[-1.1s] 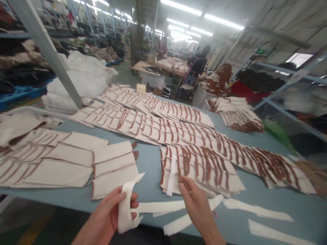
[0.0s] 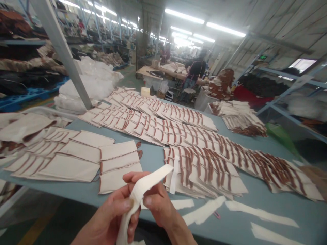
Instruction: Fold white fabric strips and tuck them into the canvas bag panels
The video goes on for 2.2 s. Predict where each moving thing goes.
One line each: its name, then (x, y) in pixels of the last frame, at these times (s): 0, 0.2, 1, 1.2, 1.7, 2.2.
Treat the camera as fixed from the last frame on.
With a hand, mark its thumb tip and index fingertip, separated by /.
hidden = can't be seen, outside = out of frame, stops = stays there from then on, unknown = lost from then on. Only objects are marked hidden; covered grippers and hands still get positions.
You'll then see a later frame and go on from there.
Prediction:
bundle of white fabric strips: (137, 196) (138, 193) (135, 186) (126, 204) (122, 222) (132, 221)
left hand: (137, 197)/(142, 198) (135, 197)/(139, 196) (122, 188)/(144, 198) (127, 197)/(141, 202) (124, 198)/(136, 195) (135, 196)/(144, 193)
right hand: (140, 205)/(130, 181) (129, 208)/(126, 195) (136, 184)/(137, 179) (130, 180)/(134, 184) (144, 195)/(145, 195) (137, 219)/(138, 223)

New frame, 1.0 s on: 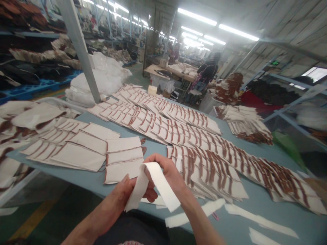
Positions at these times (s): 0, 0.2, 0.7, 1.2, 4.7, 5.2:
bundle of white fabric strips: (145, 176) (135, 190) (131, 206) (141, 207) hidden (153, 190)
left hand: (134, 176)/(152, 188) (138, 184)/(149, 191) (133, 186)/(145, 184) (143, 185)/(152, 183) unknown
right hand: (146, 174)/(146, 169) (140, 171)/(143, 175) (153, 184)/(153, 185) (146, 204)/(148, 208) (188, 180)/(188, 178) (197, 173)/(195, 171)

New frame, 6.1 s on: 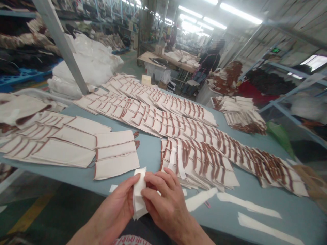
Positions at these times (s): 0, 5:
right hand: (147, 190)/(141, 195) (205, 163)/(201, 164)

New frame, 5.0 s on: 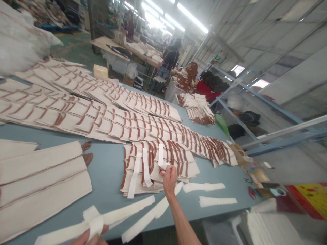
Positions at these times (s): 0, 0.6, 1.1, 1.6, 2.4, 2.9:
white fabric strip: (161, 158) (159, 167) stops
right hand: (169, 167)/(166, 168) (158, 177)/(158, 174) (147, 195)/(146, 190) outside (81, 243)/outside outside

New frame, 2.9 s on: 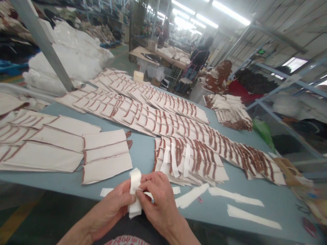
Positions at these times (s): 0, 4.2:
left hand: (140, 197)/(149, 175) (141, 187)/(143, 177)
right hand: (141, 190)/(139, 194) (202, 161)/(199, 161)

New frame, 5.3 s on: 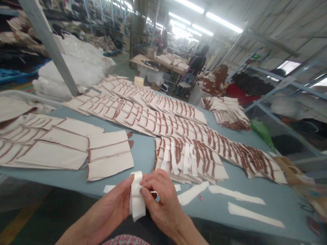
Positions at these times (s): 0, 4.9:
bundle of white fabric strips: (137, 195) (148, 179)
left hand: (136, 176)/(148, 176) (151, 173)/(153, 169)
right hand: (143, 187)/(142, 195) (193, 179)/(192, 182)

